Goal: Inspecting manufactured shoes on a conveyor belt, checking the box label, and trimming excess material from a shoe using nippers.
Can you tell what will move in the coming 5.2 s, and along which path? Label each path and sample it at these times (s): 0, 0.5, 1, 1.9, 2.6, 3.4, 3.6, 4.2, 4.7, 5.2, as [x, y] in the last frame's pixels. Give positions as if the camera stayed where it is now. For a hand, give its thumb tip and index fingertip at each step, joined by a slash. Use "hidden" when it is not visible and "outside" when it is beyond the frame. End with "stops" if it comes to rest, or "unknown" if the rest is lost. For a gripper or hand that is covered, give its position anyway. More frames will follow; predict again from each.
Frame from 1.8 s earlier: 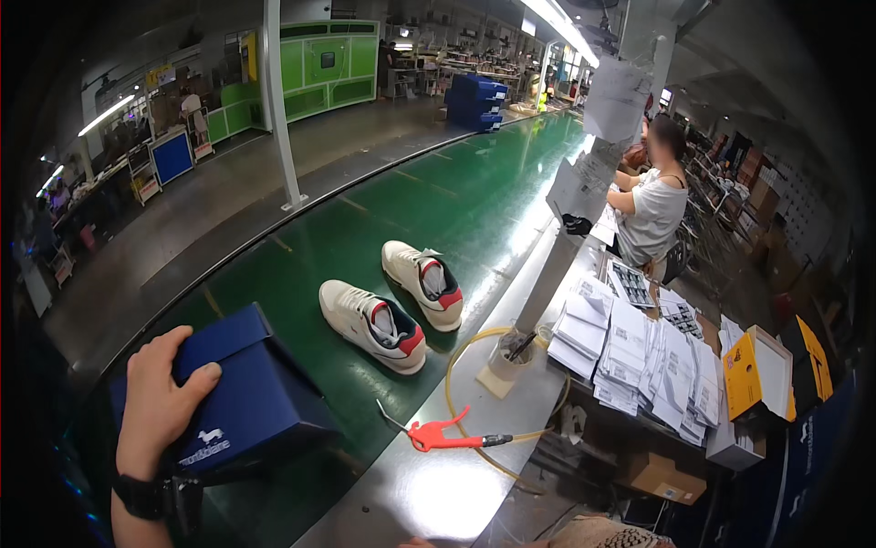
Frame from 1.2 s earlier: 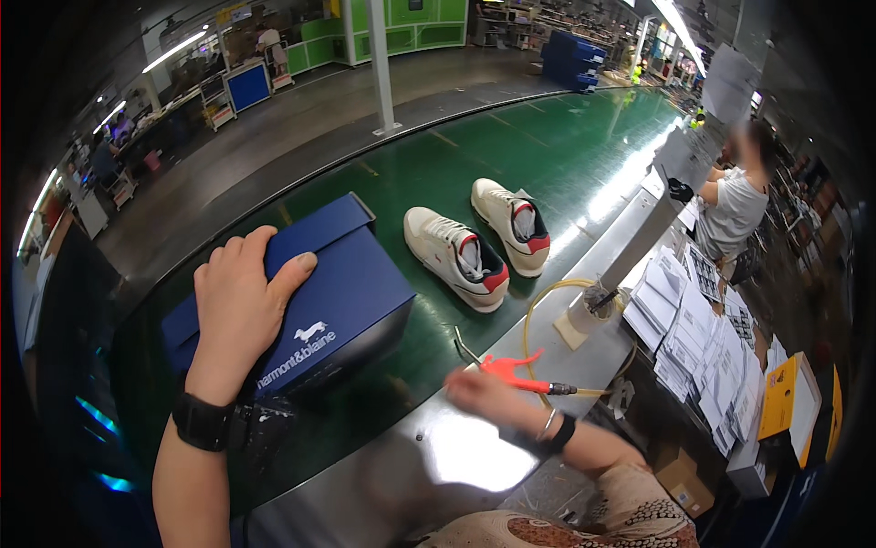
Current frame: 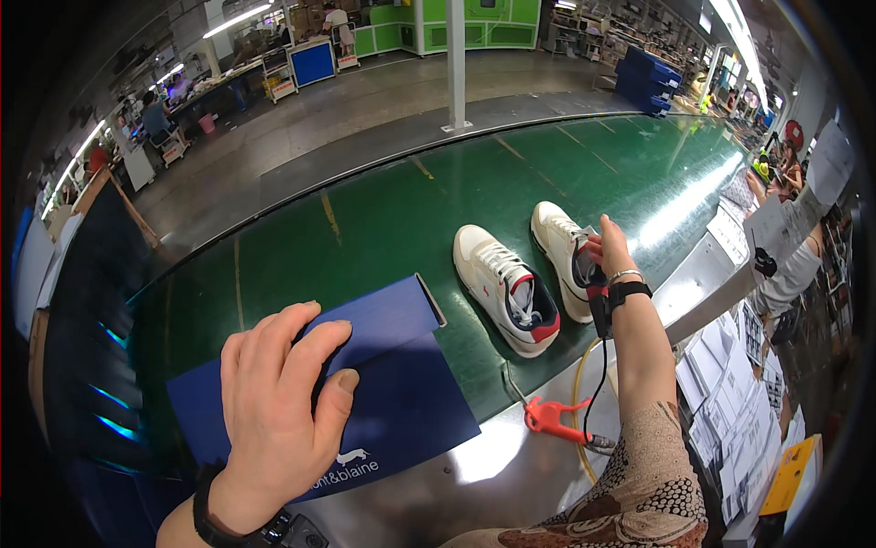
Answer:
navy blue shoe box: [342, 390] [341, 397] [340, 369] [340, 358] [319, 367] [304, 384] [300, 382] [290, 398] [299, 444] [310, 339]
white barcode label: [589, 233] [586, 209] [408, 364] [391, 406] [375, 406] [354, 422] [345, 418] [334, 434] [369, 523] [367, 427]
red air blow gun: [552, 418] [552, 418] [552, 418] [552, 418] [552, 418] [552, 418] [552, 418] [552, 418] [552, 418] [539, 431]
left hand: [345, 379]/[335, 334] [341, 390]/[336, 345] [361, 446]/[350, 415] [340, 469]/[307, 466] [321, 472]/[289, 470] [304, 486]/[265, 424] [300, 502]/[262, 424] [299, 513]/[251, 429] [338, 547]/[294, 522] [351, 453]/[333, 418]
right hand: [604, 213]/[596, 223] [599, 200]/[586, 210] [414, 535]/[388, 472] [396, 437]/[406, 395] [377, 445]/[386, 410] [357, 469]/[357, 410] [360, 478]/[358, 407] [333, 463]/[313, 419] [457, 442]/[455, 407] [556, 445]/[546, 412]

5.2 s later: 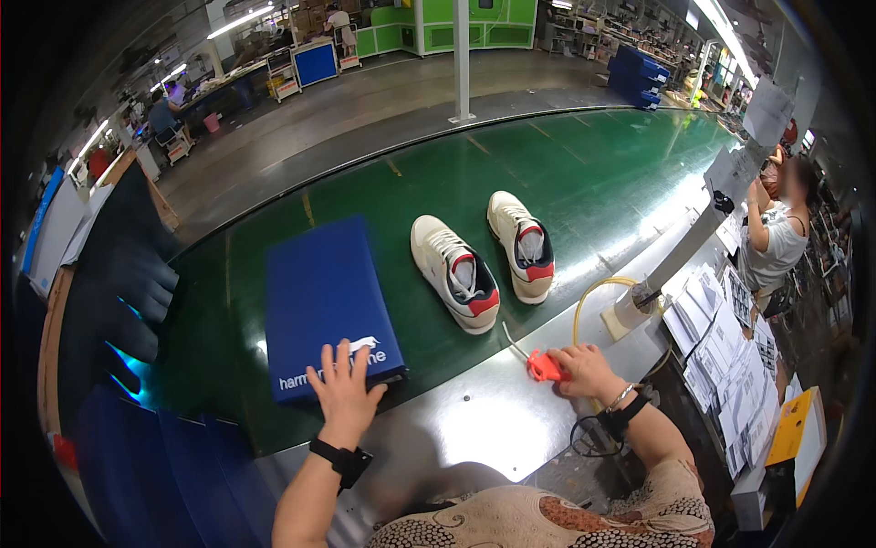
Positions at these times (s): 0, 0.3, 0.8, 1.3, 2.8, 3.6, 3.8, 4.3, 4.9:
navy blue shoe box: [328, 308] [330, 295] [266, 331] stops
white barcode label: [387, 379] [391, 354] [307, 365] stops
white sneaker with red heel (left foot): [454, 273] [454, 273] [454, 273] [454, 273] [244, 316] [225, 328] stops
white sneaker with red heel (right foot): [521, 245] [521, 245] [521, 245] [521, 245] [283, 274] [268, 300] stops
red air blow gun: [547, 367] [550, 291] [544, 336] [496, 405] [506, 410] stops
left hand: [379, 389]/[365, 351] [382, 365]/[364, 326] [380, 369]/[364, 326] [374, 371]/[361, 328] [396, 393]/[403, 376] [416, 355]/[419, 344] [412, 396]/[411, 390] [391, 437]/[387, 426] [392, 430]/[385, 415]
right hand: [563, 382]/[552, 351] [548, 318]/[548, 288] [547, 337]/[544, 312] [504, 423]/[492, 385] [316, 306]/[293, 291] [457, 341]/[449, 327] [419, 422]/[416, 411] [400, 440]/[393, 435] [408, 410]/[403, 407]

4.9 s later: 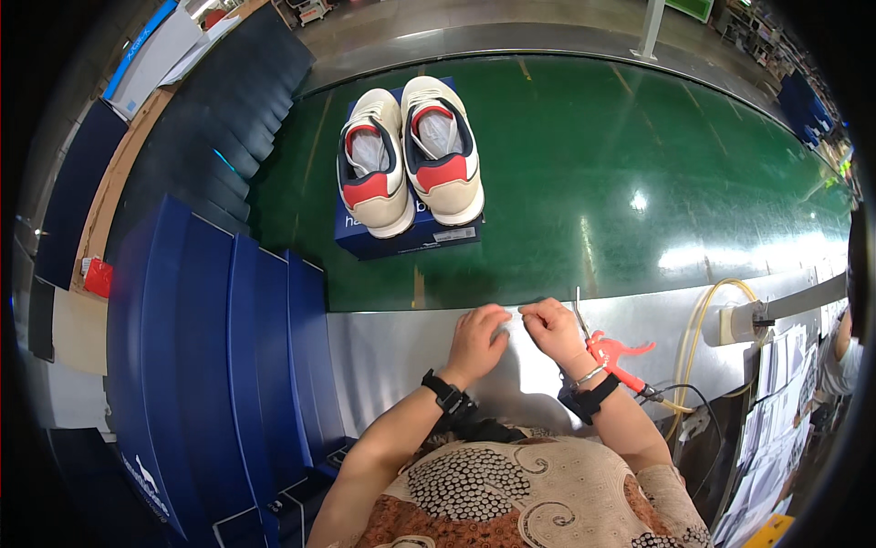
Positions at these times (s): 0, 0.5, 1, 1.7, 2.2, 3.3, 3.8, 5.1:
white sneaker with red heel (right foot): [442, 151] [442, 151] [442, 151] [442, 151] [442, 151] [442, 151] [442, 151] [358, 144]
left hand: [503, 332]/[504, 313] [468, 255]/[454, 243] [470, 255]/[464, 249] [540, 330]/[538, 320] [545, 331]/[538, 325] [514, 324]/[507, 327] [516, 334]/[516, 329] [378, 184]/[318, 169]
right hand: [529, 317]/[525, 312] [540, 316]/[536, 311] [543, 318]/[538, 313] [545, 321]/[545, 314] [546, 325]/[550, 321] [544, 325]/[543, 317] [768, 318]/[773, 312] [549, 326]/[543, 325]

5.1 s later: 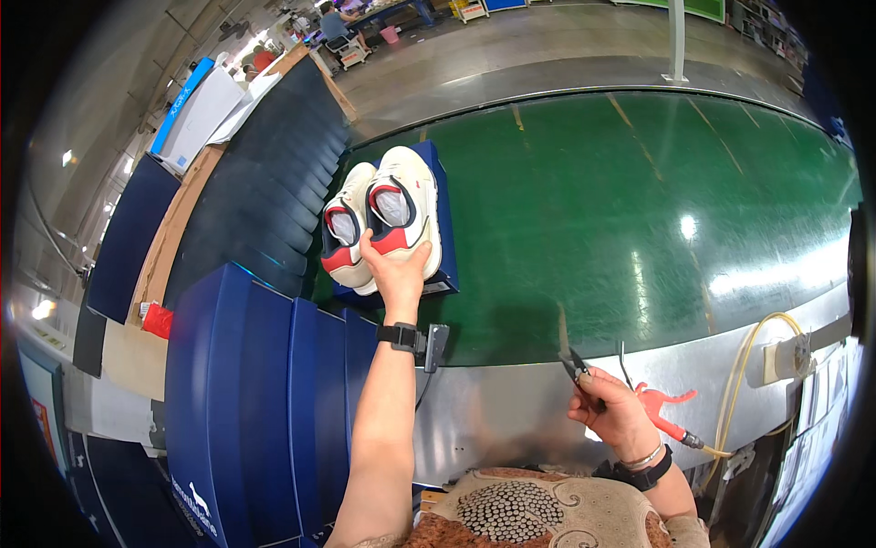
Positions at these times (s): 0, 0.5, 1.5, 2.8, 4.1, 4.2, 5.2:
white sneaker with red heel (right foot): [404, 210] [486, 237] [535, 259] [359, 230] stops
small dark thread nippers: [579, 371] [544, 338] [557, 345] [557, 384] [582, 427] [581, 427] [608, 411]
left hand: [426, 245]/[370, 231] [477, 321]/[409, 290] [515, 370]/[439, 314] [478, 322]/[490, 320] [520, 390]/[531, 412] [520, 391]/[530, 413] [578, 404]/[590, 390]
right hand: [584, 379]/[579, 378] [550, 365]/[557, 322] [565, 368]/[576, 340] [570, 385]/[558, 400] [576, 447]/[588, 416] [577, 446]/[588, 415] [602, 432]/[616, 402]

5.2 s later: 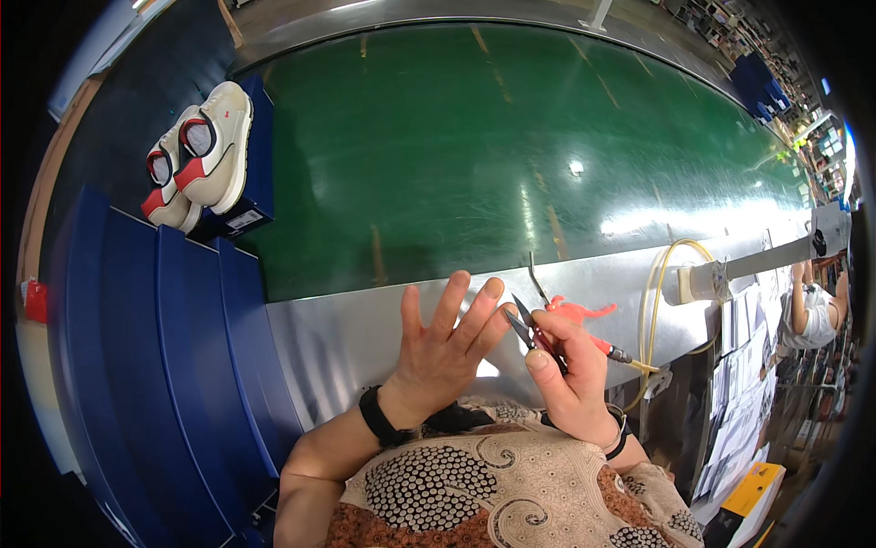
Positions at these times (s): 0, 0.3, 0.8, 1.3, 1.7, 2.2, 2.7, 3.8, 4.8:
small dark thread nippers: [531, 330] [532, 324] [534, 324] [529, 309] [532, 309] [532, 309] [542, 313] [543, 305] [556, 309]
left hand: [488, 326]/[501, 307] [485, 320]/[503, 301] [477, 316]/[507, 291] [486, 320]/[509, 287] [494, 318]/[512, 285] [497, 321]/[514, 287] [506, 322]/[525, 289] [508, 316]/[527, 282] [527, 306]/[541, 293]
right hand: [529, 356]/[540, 318] [529, 351]/[545, 314] [531, 345]/[543, 314] [533, 334]/[535, 310] [531, 335]/[533, 309] [533, 333]/[536, 309] [541, 335]/[541, 312] [541, 326]/[538, 306] [547, 331]/[566, 291]

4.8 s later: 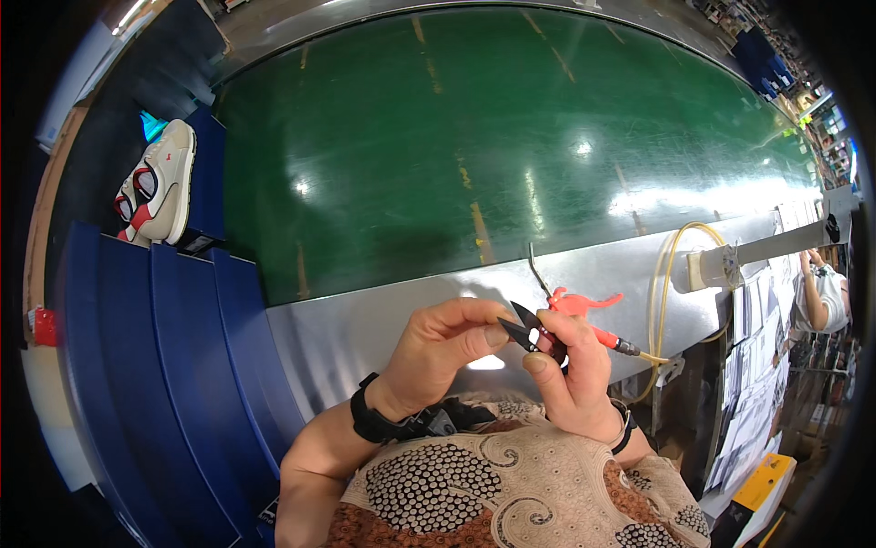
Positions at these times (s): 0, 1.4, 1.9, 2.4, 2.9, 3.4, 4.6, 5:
small dark thread nippers: [532, 334] [525, 321] [518, 306] [542, 363] [526, 393] [513, 381] [510, 368] [523, 359]
left hand: [495, 335]/[511, 318] [450, 302]/[465, 323] [461, 328]/[456, 328] [496, 364]/[502, 340] [493, 394]/[505, 377] [490, 389]/[498, 369] [496, 396]/[502, 358] [355, 359]/[364, 359]
right hand: [523, 359]/[543, 313] [528, 338]/[529, 312] [519, 328]/[526, 307] [544, 381]/[541, 344] [526, 416]/[530, 376] [519, 406]/[512, 374] [521, 388]/[505, 365] [530, 377]/[516, 359]

